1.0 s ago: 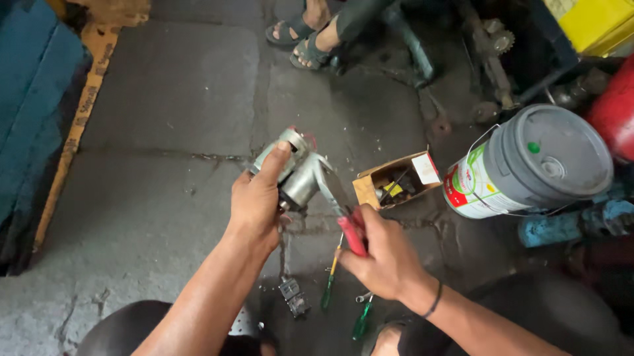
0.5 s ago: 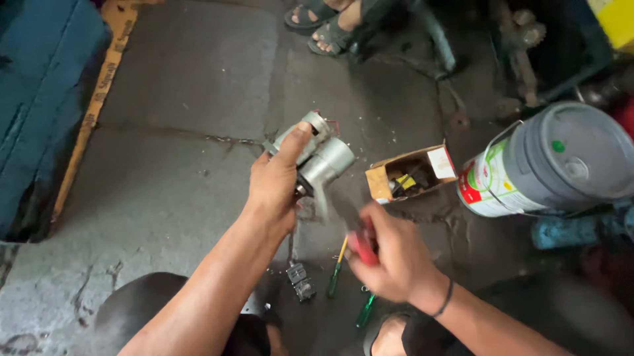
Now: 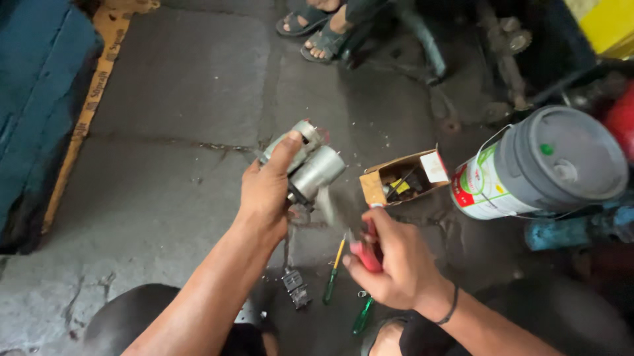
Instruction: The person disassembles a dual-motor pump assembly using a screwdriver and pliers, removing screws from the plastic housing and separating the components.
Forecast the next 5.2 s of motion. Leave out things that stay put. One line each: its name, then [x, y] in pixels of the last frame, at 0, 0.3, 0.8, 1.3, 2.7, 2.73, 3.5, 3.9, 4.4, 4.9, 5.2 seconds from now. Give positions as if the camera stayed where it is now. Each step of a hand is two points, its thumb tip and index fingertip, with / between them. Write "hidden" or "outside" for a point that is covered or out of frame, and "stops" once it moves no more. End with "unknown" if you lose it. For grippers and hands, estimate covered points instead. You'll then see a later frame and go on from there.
left hand: [292, 135]/[302, 135] [295, 136]/[302, 133] [313, 143]/[305, 154] [320, 163]/[307, 166] [232, 113]/[248, 126] [231, 114]/[249, 126] [296, 143]/[305, 143] [299, 144]/[308, 144] [301, 144]/[309, 143] [304, 148]/[308, 140] [306, 150]/[308, 146]
right hand: [349, 257]/[362, 230] [339, 267]/[348, 244] [355, 267]/[356, 245] [353, 262]/[356, 229] [367, 246]/[360, 228] [365, 244]/[360, 224] [338, 266]/[340, 201] [346, 259]/[342, 199] [355, 246]/[353, 185] [363, 256]/[362, 210] [357, 262]/[353, 220]

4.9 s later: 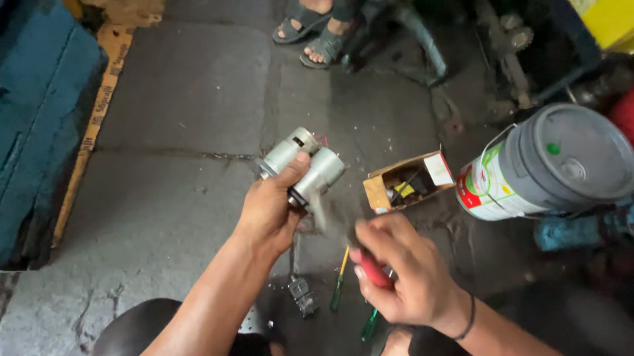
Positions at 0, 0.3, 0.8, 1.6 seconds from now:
left hand: [302, 158]/[307, 149] [304, 159]/[307, 154] [302, 160]/[307, 158] [314, 165]/[321, 158]
right hand: [363, 267]/[360, 223] [358, 274]/[351, 233] [370, 263]/[377, 196] [341, 272]/[330, 230]

